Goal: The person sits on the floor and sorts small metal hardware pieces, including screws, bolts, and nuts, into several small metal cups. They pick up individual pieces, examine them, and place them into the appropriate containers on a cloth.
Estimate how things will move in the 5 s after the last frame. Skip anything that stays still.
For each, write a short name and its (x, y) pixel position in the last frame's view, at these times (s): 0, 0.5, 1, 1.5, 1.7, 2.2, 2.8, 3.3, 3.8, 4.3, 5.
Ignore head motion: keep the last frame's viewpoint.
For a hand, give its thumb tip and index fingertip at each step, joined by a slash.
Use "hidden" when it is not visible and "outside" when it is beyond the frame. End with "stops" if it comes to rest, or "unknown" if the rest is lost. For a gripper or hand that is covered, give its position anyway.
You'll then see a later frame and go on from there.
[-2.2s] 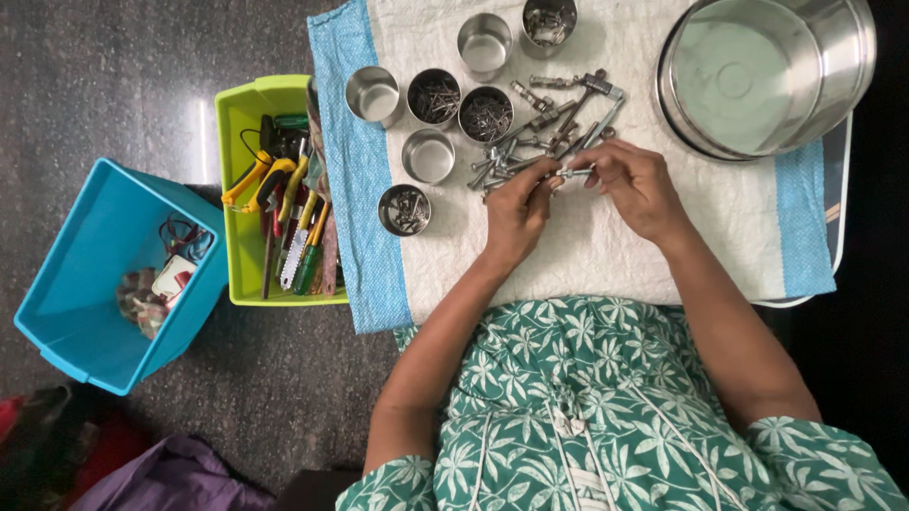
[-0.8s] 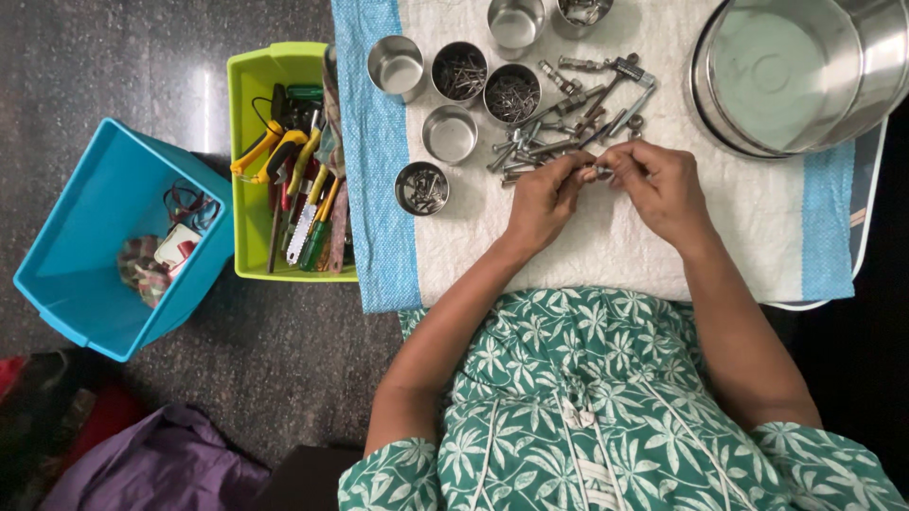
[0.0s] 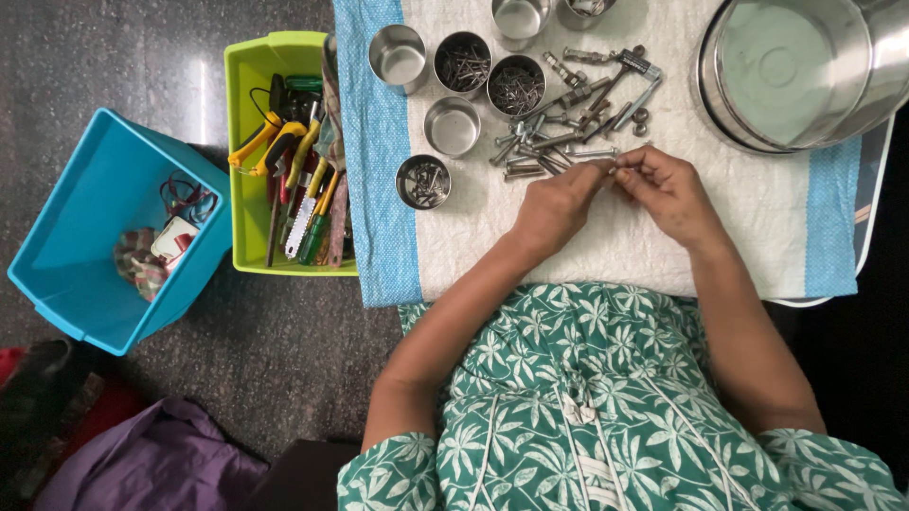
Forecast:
silver threaded bolt: hidden (616, 183) (612, 180) (612, 179) (612, 177) (616, 175) (559, 154) (538, 149) (536, 138) (555, 137) (566, 127)
left hand: (598, 183)/(609, 165) (616, 193)/(609, 175) (612, 189)/(607, 171) (612, 184)/(601, 174) (610, 182)/(600, 173) (605, 182)/(599, 170) (576, 159)/(571, 145) (553, 152)/(548, 141) (551, 134)/(547, 128) (563, 145)/(557, 130) (568, 140)/(567, 122)
right hand: (619, 173)/(611, 167) (625, 173)/(621, 189) (623, 172)/(619, 181) (627, 175)/(621, 181) (626, 177)/(621, 177) (620, 181)/(617, 174) (612, 57)/(606, 41) (604, 72)/(602, 59) (611, 104)/(603, 94) (592, 120)/(587, 107) (580, 132)/(579, 105)

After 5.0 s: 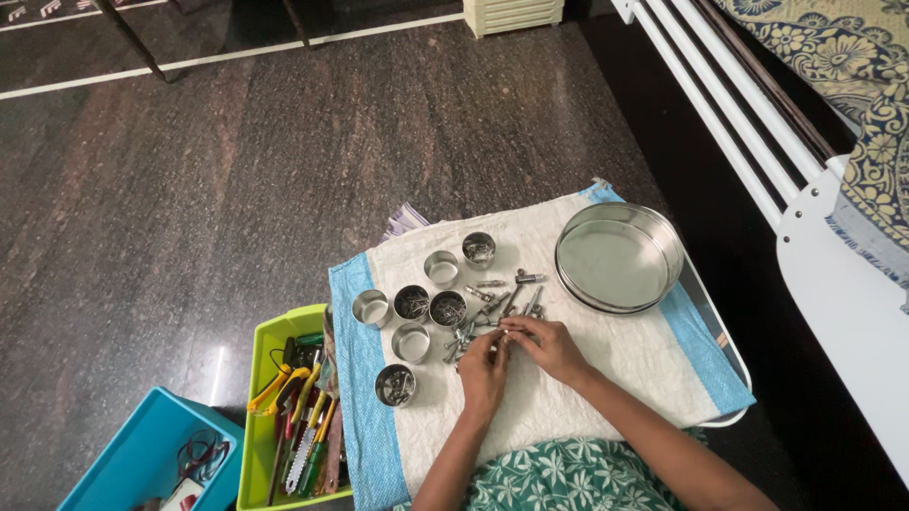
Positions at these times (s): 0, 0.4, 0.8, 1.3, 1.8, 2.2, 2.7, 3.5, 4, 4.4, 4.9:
silver threaded bolt: (503, 334) (502, 336) (497, 335) (496, 336) (497, 338) (498, 337) (496, 342) (489, 345) (492, 345) (501, 348) (501, 354)
small dark metal nut: (521, 273) (521, 273) (521, 273) (521, 273) (521, 273) (521, 273) (521, 273) (516, 289) (502, 312) (500, 335) (496, 341)
left hand: (507, 342)/(503, 331) (501, 341)/(503, 334) (498, 341)/(499, 334) (497, 343)/(497, 337) (497, 346)/(497, 338) (499, 347)/(498, 339) (496, 350)/(496, 341) (489, 353)/(485, 341) (491, 353)/(487, 343) (498, 358)/(494, 347) (499, 361)/(498, 351)
right hand: (513, 335)/(507, 319) (510, 337)/(502, 314) (508, 342)/(504, 329) (504, 343)/(500, 328) (505, 344)/(501, 332) (506, 344)/(501, 332) (507, 346)/(501, 334) (525, 289)/(518, 282) (511, 318)/(508, 309) (517, 342)/(509, 330) (512, 346)/(504, 337)

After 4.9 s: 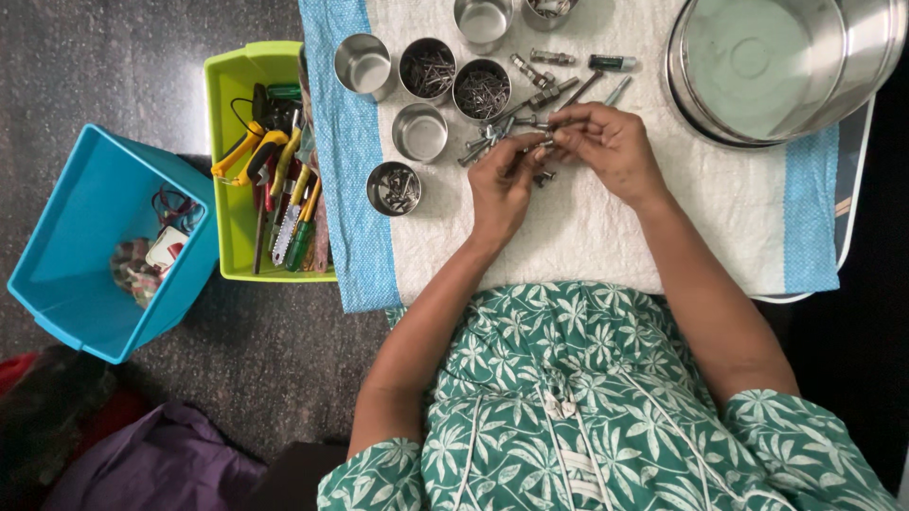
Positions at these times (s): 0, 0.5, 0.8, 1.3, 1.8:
silver threaded bolt: (545, 142) (553, 147) (554, 147) (557, 149) (522, 149)
left hand: (540, 152)/(542, 137) (539, 151)/(541, 137) (540, 151)/(543, 139) (541, 154)/(543, 143) (503, 142)/(503, 136)
right hand: (563, 133)/(554, 118) (581, 123)/(558, 141) (570, 133)/(556, 145) (573, 131)/(553, 141) (583, 117)/(580, 118)

